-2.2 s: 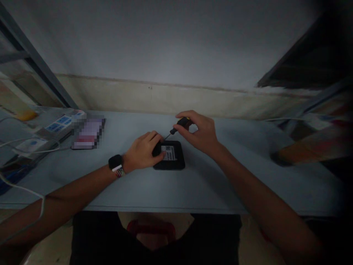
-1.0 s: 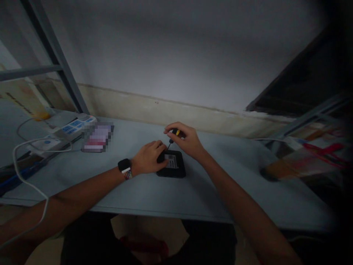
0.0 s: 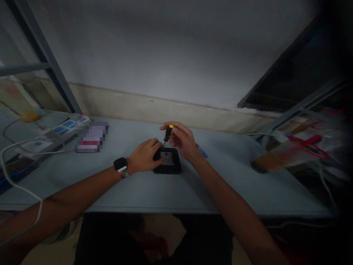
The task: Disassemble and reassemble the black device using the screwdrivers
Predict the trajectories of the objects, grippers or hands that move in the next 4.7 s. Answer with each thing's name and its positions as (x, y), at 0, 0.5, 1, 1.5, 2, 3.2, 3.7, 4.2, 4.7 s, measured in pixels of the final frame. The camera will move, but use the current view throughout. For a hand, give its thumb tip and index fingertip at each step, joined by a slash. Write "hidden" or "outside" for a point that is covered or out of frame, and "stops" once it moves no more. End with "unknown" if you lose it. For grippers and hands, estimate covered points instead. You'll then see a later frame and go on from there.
right hand: (171, 129)/(166, 126) (169, 131)/(170, 129) (167, 133)/(173, 130) (166, 135)/(173, 129) (166, 135)/(171, 128) (171, 132)/(167, 127) (170, 133)/(167, 127) (170, 134)/(168, 129) (174, 128)/(176, 125)

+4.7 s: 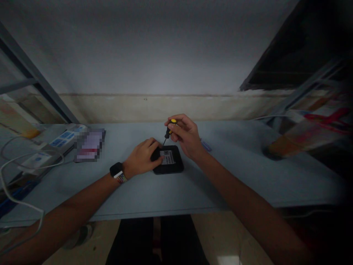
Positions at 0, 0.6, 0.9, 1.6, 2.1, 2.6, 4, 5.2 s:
black and yellow screwdriver: (169, 131) (167, 136) (168, 136) (163, 135) (175, 126) (194, 120) (181, 130) (169, 137)
black device with white label: (168, 159) (168, 159) (168, 159) (168, 159) (168, 159) (171, 162) (171, 162) (171, 167)
left hand: (162, 157)/(162, 149) (162, 156)/(161, 149) (162, 156)/(161, 149) (162, 157)/(161, 149) (167, 171)/(164, 143) (170, 179)/(168, 146) (171, 180)/(169, 144) (170, 180)/(166, 151)
right hand: (167, 125)/(169, 121) (160, 132)/(170, 128) (160, 130)/(172, 128) (164, 128)/(161, 126) (176, 114)/(180, 117) (200, 104)/(201, 110) (183, 122)/(182, 119) (162, 131)/(166, 126)

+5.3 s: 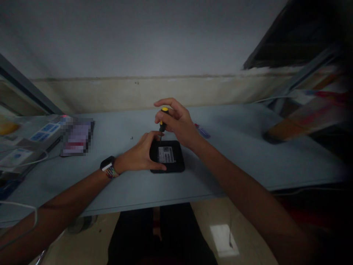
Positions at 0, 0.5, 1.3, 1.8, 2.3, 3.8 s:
right hand: (156, 114)/(156, 108) (157, 115)/(162, 113) (156, 114)/(163, 110) (156, 114)/(166, 115) (156, 118)/(164, 118) (157, 119)/(168, 114)

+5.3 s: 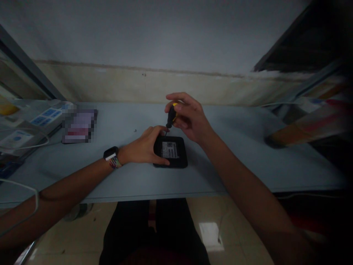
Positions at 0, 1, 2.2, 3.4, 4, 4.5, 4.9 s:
black and yellow screwdriver: (171, 119) (171, 123) (169, 123) (165, 99) (159, 122) (169, 122) (184, 135)
left hand: (168, 165)/(168, 133) (170, 166)/(172, 137) (171, 166)/(172, 137) (172, 165)/(174, 135) (172, 161)/(174, 136) (172, 162)/(176, 136) (166, 174)/(176, 136)
right hand: (172, 106)/(171, 102) (172, 125)/(172, 127) (165, 122)/(176, 122) (159, 100)/(170, 103) (154, 121)/(162, 125) (166, 118)/(173, 126) (180, 132)/(186, 137)

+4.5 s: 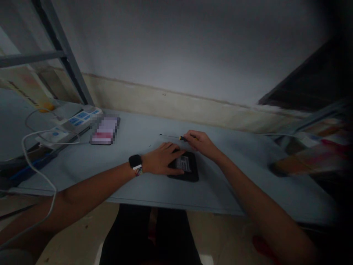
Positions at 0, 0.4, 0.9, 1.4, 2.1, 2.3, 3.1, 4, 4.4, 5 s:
black and yellow screwdriver: (184, 138) (197, 152) (195, 158) (196, 158) (195, 158) (195, 158) (196, 157) (200, 152) (201, 153) (196, 147)
left hand: (184, 175)/(189, 151) (178, 185)/(189, 152) (178, 183)/(188, 152) (178, 185)/(187, 152) (178, 173)/(187, 152) (174, 169)/(188, 152) stops
right hand: (182, 135)/(187, 142) (195, 149)/(198, 154) (193, 155)/(197, 159) (194, 155)/(199, 159) (192, 155)/(198, 159) (192, 156)/(198, 159) (194, 154)/(198, 155) (201, 151)/(200, 147) (201, 153)/(200, 149) (191, 150)/(187, 144)

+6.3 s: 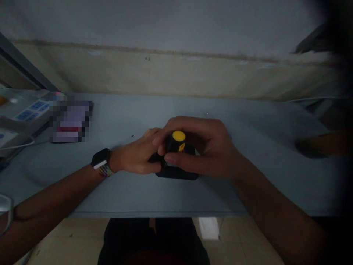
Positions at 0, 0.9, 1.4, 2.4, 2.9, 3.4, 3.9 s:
black and yellow screwdriver: (175, 146) (172, 154) (175, 152) (170, 155) (171, 156) (171, 155) (168, 154)
left hand: (160, 163)/(162, 157) (160, 164)/(172, 154) stops
right hand: (165, 158)/(158, 149) (170, 165)/(173, 141) (174, 164)/(177, 138) (173, 168)/(173, 142) (172, 170)/(174, 142) (179, 162)/(171, 141) (178, 159)/(173, 143)

